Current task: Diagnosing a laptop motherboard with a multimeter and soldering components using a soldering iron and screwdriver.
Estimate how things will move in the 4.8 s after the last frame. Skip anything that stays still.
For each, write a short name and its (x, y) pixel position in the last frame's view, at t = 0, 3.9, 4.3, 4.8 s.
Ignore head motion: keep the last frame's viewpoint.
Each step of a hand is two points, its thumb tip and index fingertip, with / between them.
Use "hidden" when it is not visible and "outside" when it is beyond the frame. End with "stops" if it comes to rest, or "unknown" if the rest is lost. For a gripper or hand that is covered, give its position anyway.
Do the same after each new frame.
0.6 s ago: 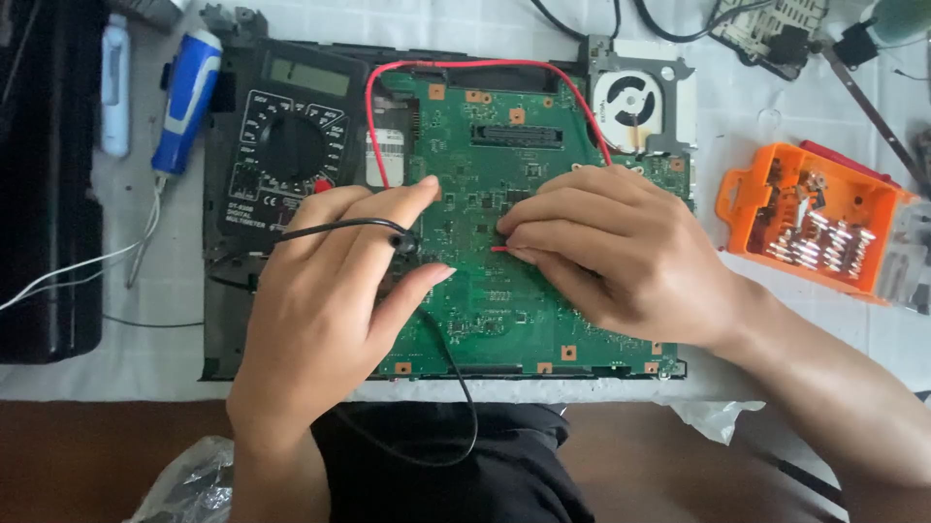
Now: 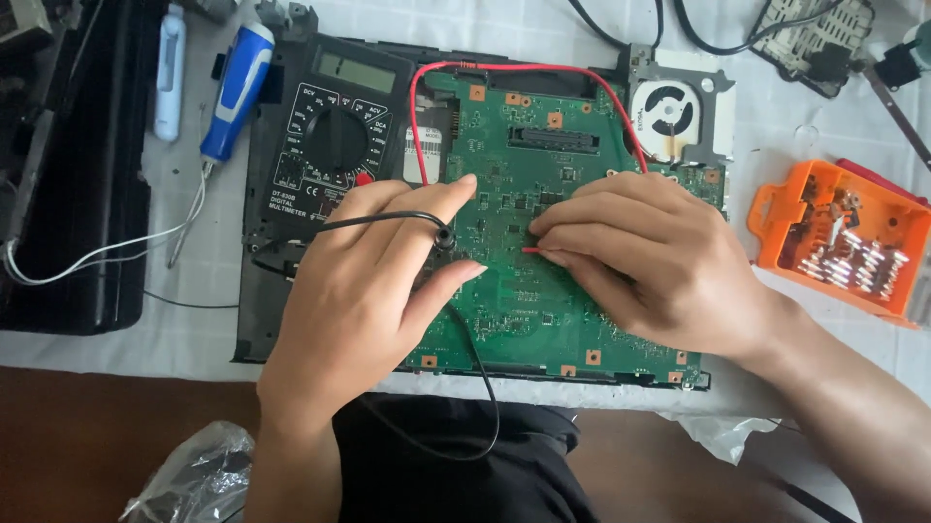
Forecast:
black digital multimeter: (336, 138) (336, 138) (336, 138) (337, 182)
red test probe with lead: (538, 251) (558, 241) stops
black test probe with lead: (444, 237) (429, 253) stops
right hand: (557, 252)/(542, 244) (579, 256)/(563, 235) (542, 245)/(541, 174) (409, 213)/(352, 121)

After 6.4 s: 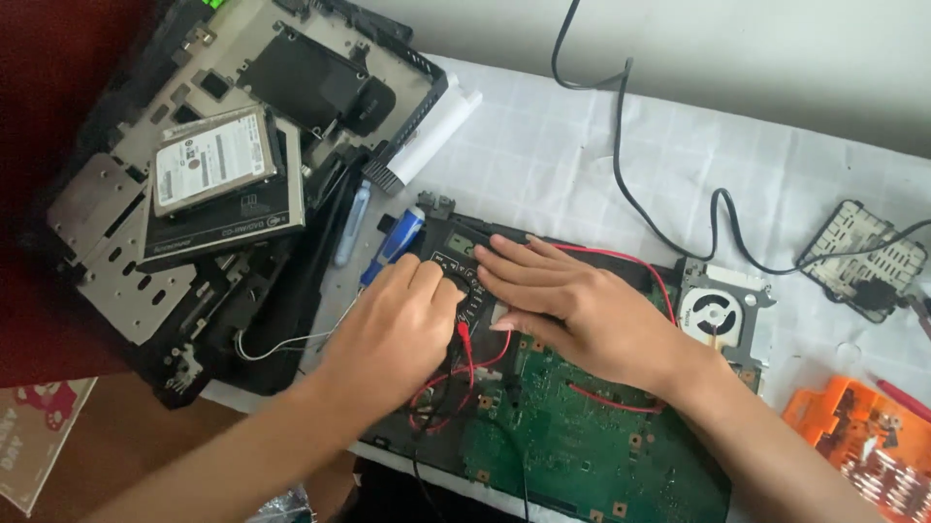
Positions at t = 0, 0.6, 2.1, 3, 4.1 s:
black digital multimeter: (460, 283) (457, 278) (453, 291) (469, 214) outside
red test probe with lead: (596, 397) (596, 397) (700, 323) (534, 199) outside
black test probe with lead: (509, 389) (509, 389) (509, 389) (402, 160) outside
left hand: (400, 298)/(429, 331) (448, 297)/(448, 324) (514, 351)/(445, 307) (507, 294)/(422, 219) outside
right hand: (504, 327)/(473, 271) (499, 331)/(470, 280) (697, 352)/(652, 318) (674, 412)/(653, 313) outside

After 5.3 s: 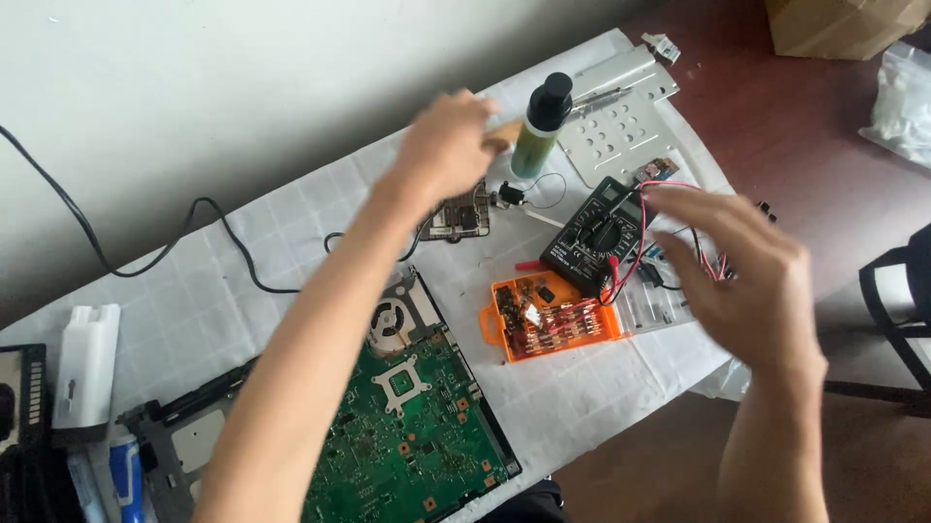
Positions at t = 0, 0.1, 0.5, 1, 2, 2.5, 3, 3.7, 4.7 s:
wooden-handled soldering iron: (509, 134) (510, 135) (405, 117) (88, 334) (165, 341) outside outside outside outside
blue-handled screwdriver: (130, 497) (130, 497) (130, 497) (130, 497) (130, 497) (366, 313) (488, 305) outside (239, 434)
left hand: (499, 141)/(491, 129) (500, 146)/(491, 146) (352, 146)/(360, 150) (159, 412)/(191, 377) (201, 407)/(220, 380) outside outside outside outside
right hand: (659, 235)/(655, 202) (626, 251)/(620, 222) (600, 322)/(585, 307) outside (98, 518)/outside (354, 406)/(341, 332) (459, 295)/(441, 302) outside outside/(191, 505)

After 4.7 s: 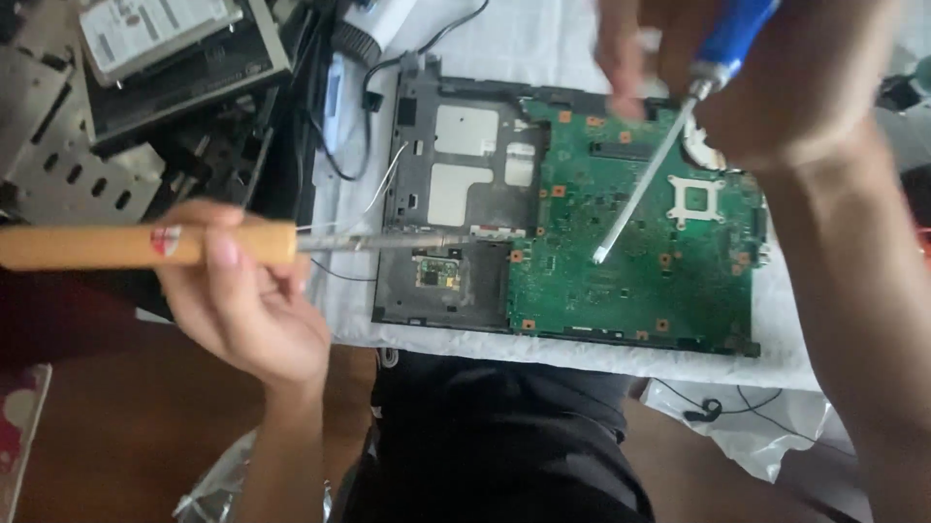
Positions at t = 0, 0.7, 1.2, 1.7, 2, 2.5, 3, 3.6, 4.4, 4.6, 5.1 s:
wooden-handled soldering iron: (255, 243) (284, 288) (262, 304) (274, 307) (283, 308) stops
blue-handled screwdriver: (723, 52) (573, 175) (546, 200) (557, 189) (550, 195) (547, 199) (549, 200) (547, 204) (542, 207) (543, 205) (548, 198)
left hand: (229, 235)/(235, 222) (269, 292)/(242, 274) (242, 307)/(225, 293) (253, 308)/(244, 294) (262, 308)/(252, 294) (266, 305)/(265, 294) (270, 303)/(261, 290) (260, 305)/(248, 298) (259, 307)/(247, 298) (259, 305)/(247, 299) (267, 305)/(254, 295)
right hand: outside/(635, 92) (549, 101)/(541, 164) (529, 184)/(516, 193) (532, 170)/(536, 186) (524, 172)/(532, 188) (521, 175)/(532, 189) (523, 177)/(533, 190) (519, 179)/(527, 192) (519, 181)/(523, 192) (519, 181)/(524, 191) (525, 172)/(530, 187)

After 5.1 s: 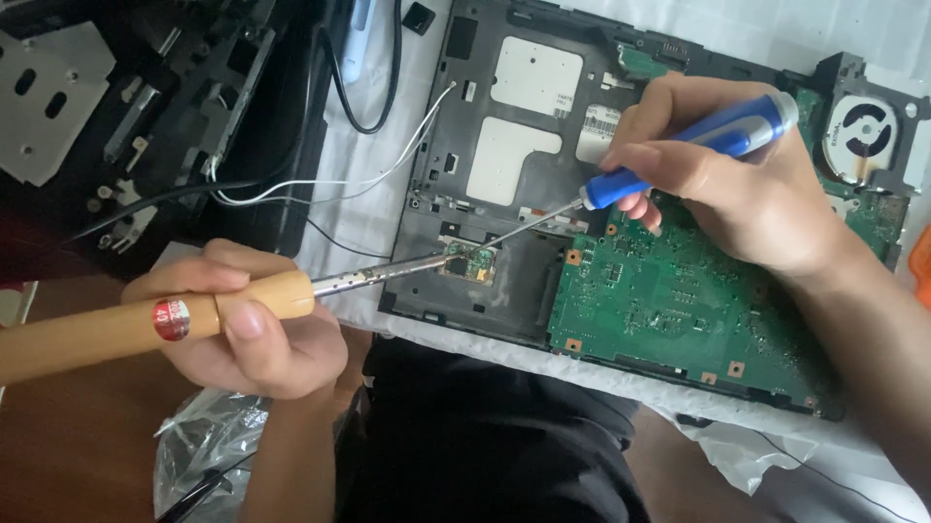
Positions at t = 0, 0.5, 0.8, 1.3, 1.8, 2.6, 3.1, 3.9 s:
left hand: (246, 294)/(231, 273) (252, 291)/(243, 269) (252, 291)/(243, 268) (253, 292)/(249, 268) (218, 299)/(201, 282) (235, 300)/(222, 278) (248, 295)/(237, 274) (245, 295)/(239, 272)
right hand: (626, 157)/(623, 178) (626, 156)/(624, 178) (623, 157)/(624, 178) (622, 162)/(618, 179) (612, 170)/(612, 185) (622, 158)/(622, 176) stops

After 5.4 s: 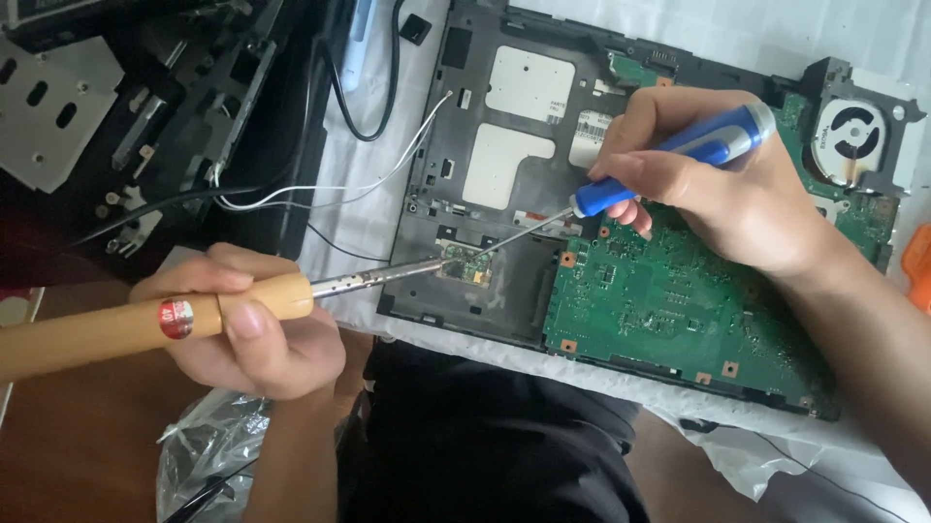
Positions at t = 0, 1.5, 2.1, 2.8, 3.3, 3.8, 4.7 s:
wooden-handled soldering iron: (272, 299) (274, 299) (275, 296) (278, 297) (269, 299) (266, 298) (246, 304)
left hand: (240, 296)/(235, 278) (244, 297)/(238, 275) (244, 295)/(242, 275) (243, 297)/(240, 274) (236, 297)/(234, 276) (236, 294)/(229, 275) (204, 305)/(198, 281)

